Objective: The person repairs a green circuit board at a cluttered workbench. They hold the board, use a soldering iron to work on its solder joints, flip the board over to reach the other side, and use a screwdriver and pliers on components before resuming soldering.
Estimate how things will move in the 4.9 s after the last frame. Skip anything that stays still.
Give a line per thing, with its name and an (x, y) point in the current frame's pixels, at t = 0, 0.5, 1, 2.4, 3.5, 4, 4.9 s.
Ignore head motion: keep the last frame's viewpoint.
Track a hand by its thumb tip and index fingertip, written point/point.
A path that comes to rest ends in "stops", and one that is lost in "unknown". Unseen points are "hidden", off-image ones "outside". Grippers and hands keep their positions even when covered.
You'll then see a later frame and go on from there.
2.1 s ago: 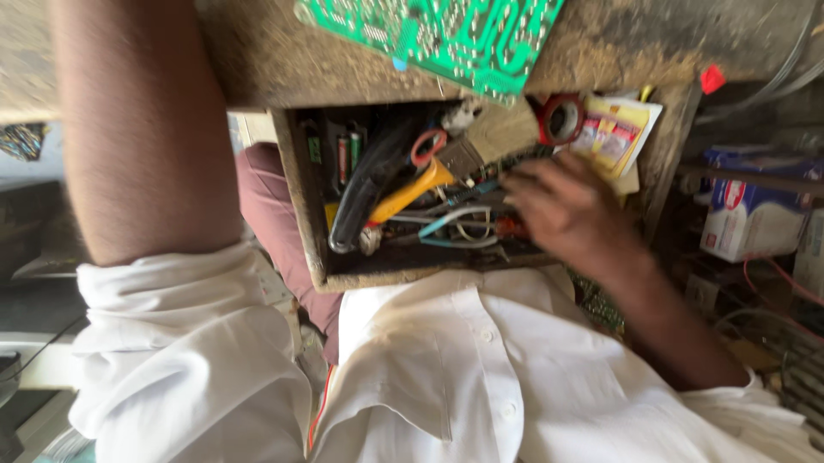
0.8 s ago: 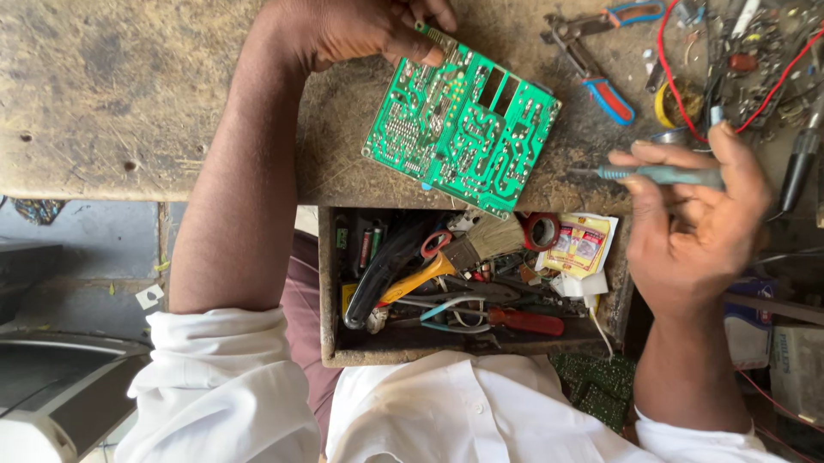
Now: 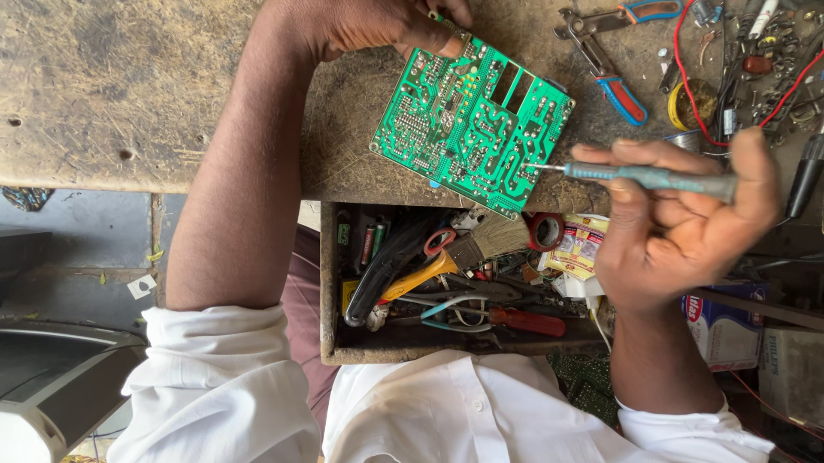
blue and grey precision screwdriver: (644, 176) (649, 96) (613, 71) (621, 95) (626, 150) (617, 133) (609, 113)
left hand: (460, 52)/(464, 31) (473, 83)/(495, 40) (481, 98)/(496, 75) (489, 92)/(504, 72) (478, 33)/(450, 28) (475, 42)/(448, 30) (474, 43)/(450, 25)
right hand: (615, 166)/(719, 140) (637, 94)/(750, 54) (602, 65)/(720, 19) (625, 93)/(728, 59) (617, 145)/(715, 116) (605, 141)/(713, 82) (587, 119)/(678, 51)

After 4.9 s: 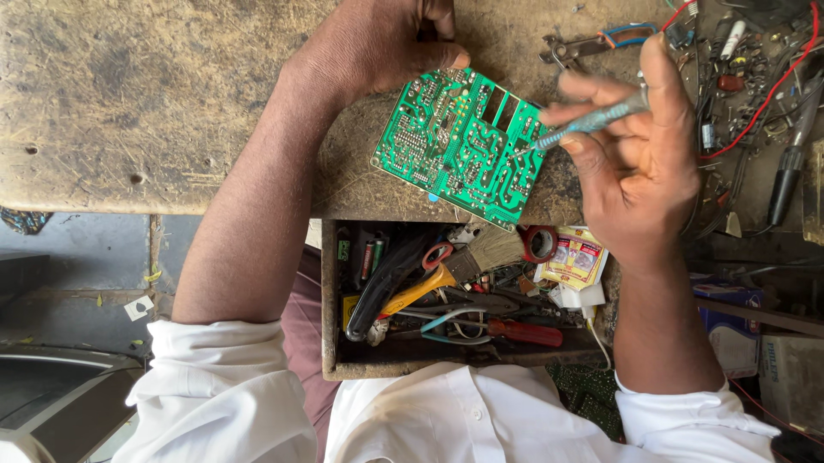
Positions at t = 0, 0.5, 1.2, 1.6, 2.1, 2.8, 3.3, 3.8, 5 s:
blue and grey precision screwdriver: (587, 123) (589, 123) (589, 129) (615, 127) (589, 124) (567, 100) (573, 92) (576, 111) (575, 128)
right hand: (569, 131)/(647, 66) (569, 131)/(645, 63) (567, 136)/(650, 72) (588, 134)/(697, 87) (560, 129)/(659, 73) (548, 109)/(606, 14) (562, 107)/(622, 10) (563, 116)/(621, 45) (551, 126)/(631, 56)

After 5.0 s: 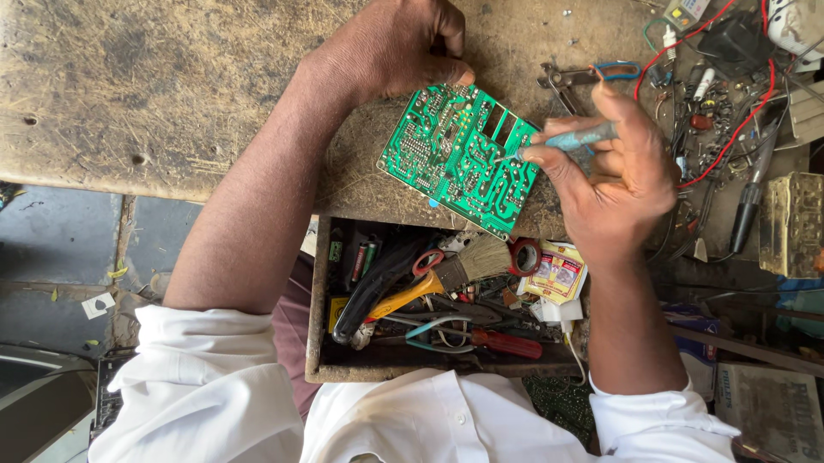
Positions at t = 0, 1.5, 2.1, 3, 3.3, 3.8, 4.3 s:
blue and grey precision screwdriver: (563, 141) (557, 168) (549, 170) (558, 177) (571, 185) (593, 192) (587, 194)
right hand: (540, 139)/(615, 79) (541, 173)/(614, 126) (532, 174)/(594, 124) (537, 175)/(606, 134) (555, 182)/(631, 153) (575, 189)/(669, 160) (569, 195)/(657, 163)

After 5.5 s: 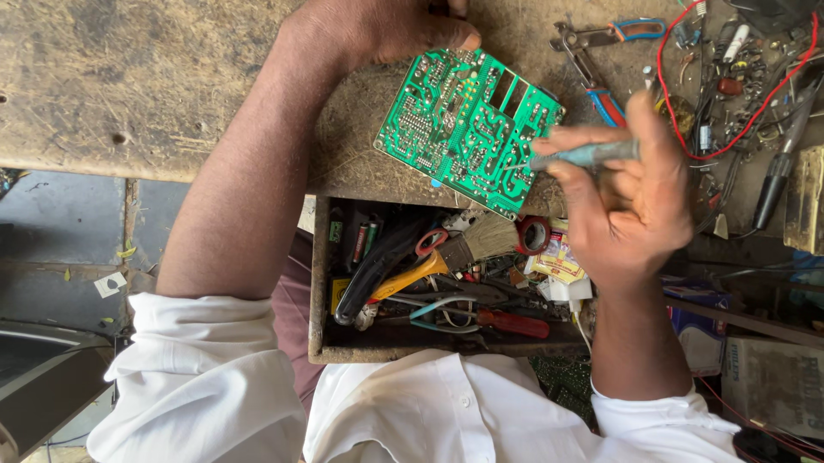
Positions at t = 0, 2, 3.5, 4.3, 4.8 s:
green circuit board: (469, 130) (500, 160) (569, 182) (555, 156) (523, 129)
blue and grey precision screwdriver: (579, 156) (638, 132) (683, 139) (774, 131) (647, 114)
left hand: (475, 44)/(455, 16) outside (547, 254)/(582, 254) (538, 219)/(503, 151) (490, 186)/(445, 136)
right hand: (556, 159)/(640, 101) (639, 143)/(656, 110) (661, 134)/(691, 102) (732, 120)/outside (606, 117)/(751, 69)

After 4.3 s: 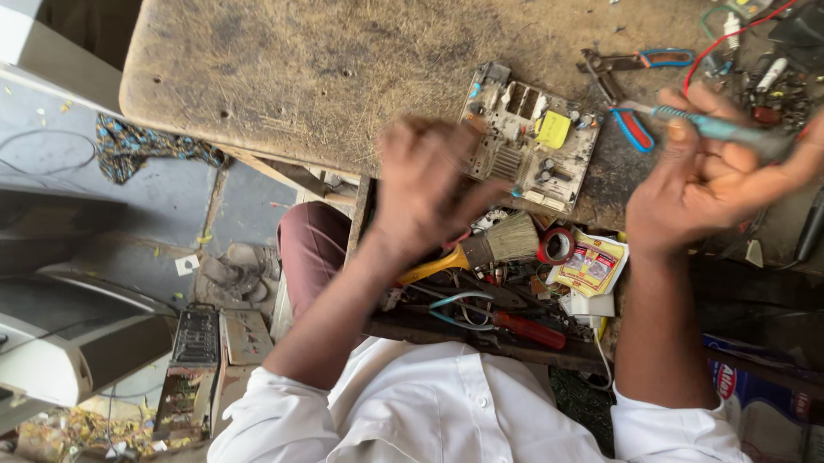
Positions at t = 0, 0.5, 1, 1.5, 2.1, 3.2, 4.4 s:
green circuit board: (530, 141) (515, 125) (507, 119) stops
blue and grey precision screwdriver: (708, 127) (593, 106) (567, 80) (558, 78) (545, 72) (569, 71) (521, 59)
left hand: (512, 189)/(478, 126) (482, 167)/(446, 122) (479, 162)/(445, 121) stops
right hand: (678, 119)/(795, 124) (569, 111)/(659, 68) (542, 94)/(613, 37) (536, 91)/(596, 28) (518, 83)/(566, 15) (551, 74)/(624, 18) (501, 71)/outside

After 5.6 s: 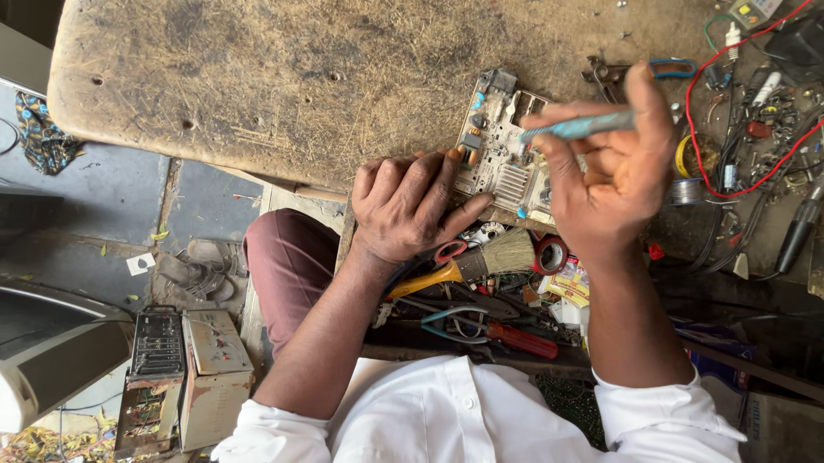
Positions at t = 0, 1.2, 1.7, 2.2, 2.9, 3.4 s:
green circuit board: (515, 150) (515, 147) (516, 148) (516, 147) (502, 130) (495, 106)
blue and grey precision screwdriver: (572, 129) (545, 133) (545, 137) (546, 141) (597, 125) (589, 121)
left hand: (484, 192)/(453, 152) (485, 192)/(453, 152) (484, 192)/(452, 154) (485, 191)/(453, 150) (479, 174)/(443, 131) (469, 158)/(439, 118)
right hand: (543, 131)/(635, 78) (515, 141)/(577, 80) (510, 142)/(570, 83) (522, 145)/(598, 81) (576, 138)/(669, 86) (571, 138)/(657, 79)

